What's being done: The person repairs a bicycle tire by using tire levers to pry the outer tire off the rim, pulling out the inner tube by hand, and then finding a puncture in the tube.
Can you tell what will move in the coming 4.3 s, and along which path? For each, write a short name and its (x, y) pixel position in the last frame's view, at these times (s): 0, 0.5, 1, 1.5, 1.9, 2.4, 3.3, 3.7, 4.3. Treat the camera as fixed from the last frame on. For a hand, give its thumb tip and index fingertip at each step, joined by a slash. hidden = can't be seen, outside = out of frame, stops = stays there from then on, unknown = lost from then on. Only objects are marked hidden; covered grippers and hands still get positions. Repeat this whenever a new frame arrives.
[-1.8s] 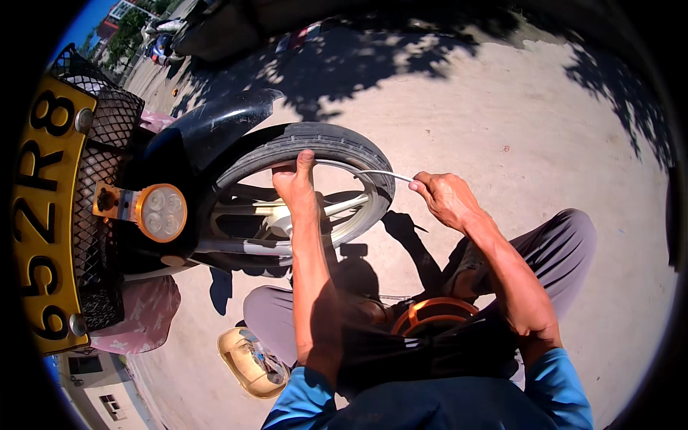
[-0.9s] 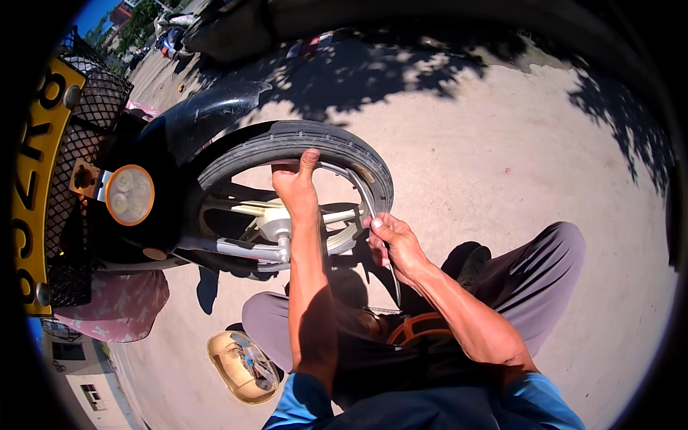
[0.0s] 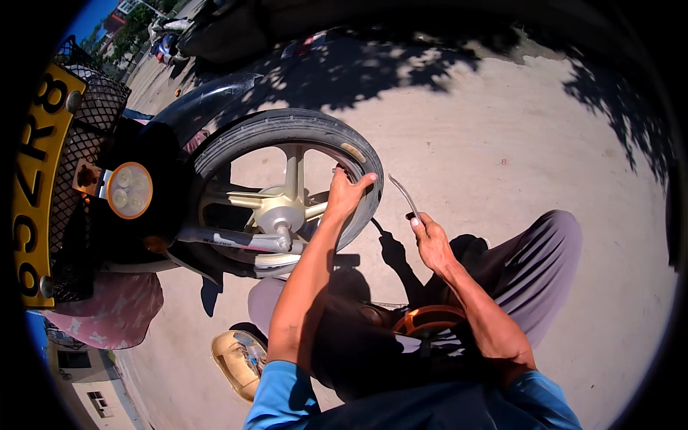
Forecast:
metal tire lever: (414, 210) (415, 182) (418, 164) (348, 215) (380, 223) (406, 181) (382, 144) (379, 117) (330, 199)
left hand: (371, 176)/(349, 170) (344, 153)/(334, 151) (338, 141)/(323, 138) (343, 157)/(332, 154) (364, 181)/(333, 169) (278, 149)/(277, 162) (278, 132)/(287, 126) (302, 124)/(297, 121) (295, 148)/(308, 142)
right hand: (416, 219)/(415, 222) (407, 182)/(418, 189) (399, 165)/(399, 164) (336, 228)/(333, 238) (377, 226)/(384, 229) (398, 192)/(403, 188) (391, 149)/(397, 147) (369, 126)/(379, 124) (320, 215)/(320, 220)

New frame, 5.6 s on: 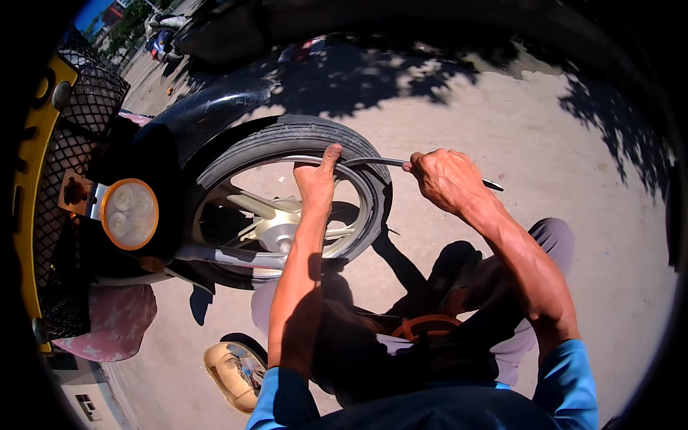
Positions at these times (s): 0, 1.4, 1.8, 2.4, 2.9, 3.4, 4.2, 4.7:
metal tire lever: (414, 166) (373, 308) stops
spoked wheel with black tire: (285, 204) (301, 202) (297, 209) (314, 217) (311, 222) (306, 218) (285, 229) (310, 222)
black rubber inner tube: hidden hidden hidden hidden hidden hidden (316, 299) (369, 233)
left hand: (342, 144)/(327, 139) (349, 289)/(349, 284) (350, 262)/(346, 259) (377, 250)/(368, 248) (368, 259)/(361, 264) (374, 250)/(372, 238) (346, 387)/(335, 370) (347, 242)/(326, 230)
right hand: (410, 168)/(424, 174) (369, 240)/(377, 227) (373, 246)/(376, 242) (386, 243)/(390, 235) (383, 242)/(393, 228) (381, 243)/(400, 228) (364, 180)/(373, 155) (382, 185)/(388, 165)

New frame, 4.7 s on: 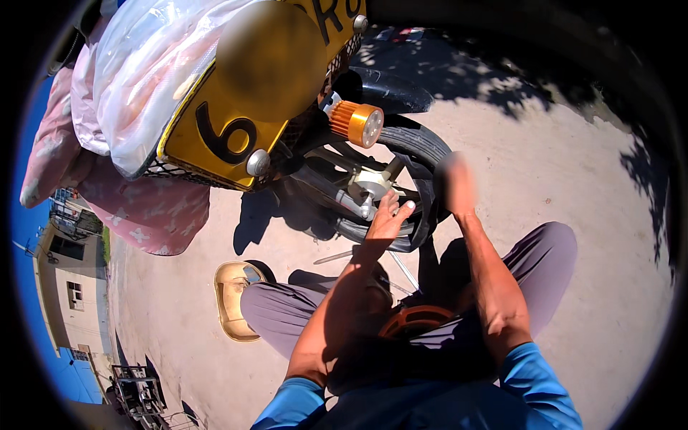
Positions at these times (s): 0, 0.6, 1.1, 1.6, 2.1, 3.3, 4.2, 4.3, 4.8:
spoked wheel with black tire: (382, 181) (386, 183) (376, 180) (393, 186) (390, 185) (382, 185) (377, 191) (380, 189) (368, 194)
black rubber inner tube: (426, 204) (375, 212) (361, 253) (411, 221) (404, 185) (414, 214) (375, 221) (374, 217) (358, 241)
left hand: (408, 205)/(390, 192) (362, 200)/(375, 220) (368, 290)/(370, 284) (409, 258)/(404, 237) (395, 207)/(363, 170) (417, 233)/(409, 200) (304, 187)/(310, 197) (309, 189)/(307, 200) (291, 203)/(290, 197)
right hand: (446, 170)/(454, 157) (456, 153)/(447, 162) (459, 148)/(450, 153) (457, 195)/(440, 189) (463, 147)/(452, 154) (463, 162)/(444, 172) (455, 159)/(445, 174) (461, 167)/(447, 174) (461, 194)/(444, 188)

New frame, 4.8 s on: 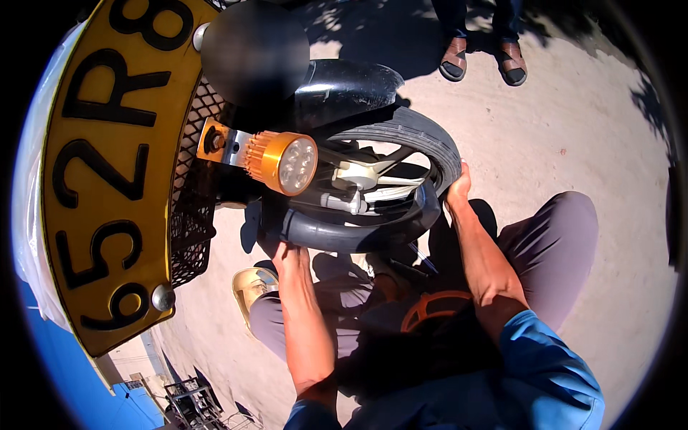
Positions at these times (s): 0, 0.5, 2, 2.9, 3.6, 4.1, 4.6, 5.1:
black rubber inner tube: (355, 234) (376, 190) (362, 221) (364, 221) (363, 192) (407, 159) (398, 167) (384, 177)
left hand: (283, 208)/(281, 202) (321, 203)/(314, 200) (366, 217)/(375, 211) (393, 227)/(394, 210) (331, 201)/(342, 184) (311, 204)/(295, 194) (301, 226)/(309, 223) (405, 243)/(405, 238)
right hand: (465, 158)/(445, 154) (453, 138)/(455, 130) (406, 225)/(402, 222) (415, 219)/(413, 206) (413, 213)/(421, 176) (438, 189)/(454, 193) (447, 148)/(461, 137) (418, 187)/(455, 177)

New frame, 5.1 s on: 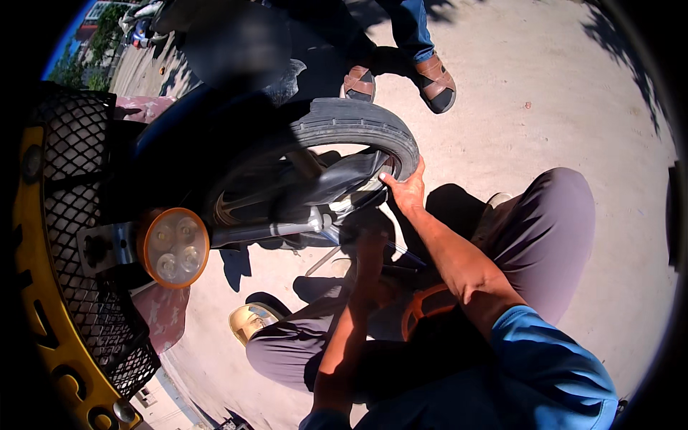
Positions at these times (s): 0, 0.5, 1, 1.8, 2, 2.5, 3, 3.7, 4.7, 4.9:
spoked wheel with black tire: (310, 177) (309, 181) (298, 186) (292, 156) (298, 156) (296, 164) (295, 156) (293, 163) (304, 165) (301, 167)
black rubber inner tube: (344, 177) (297, 171) (358, 227) (364, 245) (304, 260) (325, 184) (317, 165) (333, 174) (330, 168) (330, 166)
left hand: (384, 239)/(383, 233) (289, 187)/(304, 174) (397, 201)/(380, 187) (379, 245)/(369, 237) (366, 207)/(351, 187) (312, 208)/(320, 207) (354, 193)/(341, 167) (390, 180)/(371, 166) (400, 190)/(390, 168) (399, 183)/(390, 163)
right hand: (382, 178)/(419, 156) (394, 158)/(412, 132) (384, 148)/(388, 97) (393, 154)/(414, 120) (396, 153)/(419, 123) (396, 163)/(417, 127) (391, 154)/(419, 126) (393, 168)/(414, 140) (394, 172)/(415, 148) (394, 168)/(417, 144)

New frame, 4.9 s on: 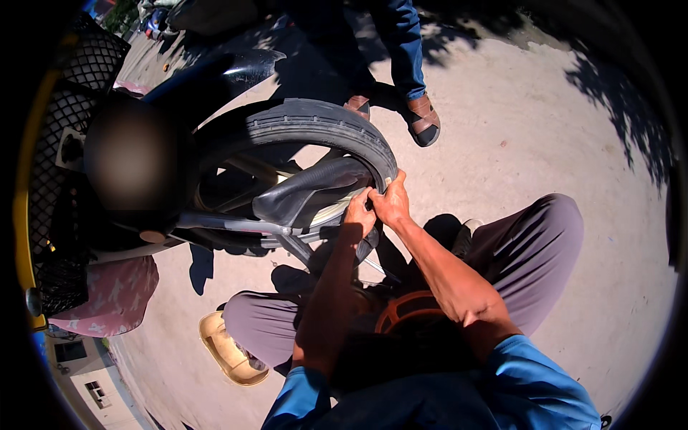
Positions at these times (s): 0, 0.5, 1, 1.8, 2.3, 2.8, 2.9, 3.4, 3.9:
spoked wheel with black tire: (288, 177) (299, 184) (306, 188) (297, 187) stops
black rubber inner tube: (314, 186) (327, 201) (335, 210) (395, 183) (413, 196) (399, 229) (395, 233) (395, 221) (399, 218)
left hand: (377, 207)/(371, 188) (367, 216)/(375, 200) (369, 216)/(376, 205) (397, 277)/(394, 257) (422, 293)/(409, 265) (411, 295)/(404, 268) (407, 294)/(401, 270) (410, 315)/(409, 296) (407, 302)/(403, 292)
right hand: (374, 190)/(398, 171) (383, 199)/(404, 174) (384, 203)/(406, 183) (412, 240)/(399, 228) (438, 269)/(426, 261) (441, 300)/(443, 309) (439, 302)/(439, 313) (429, 297)/(422, 311) (431, 278)/(407, 299)

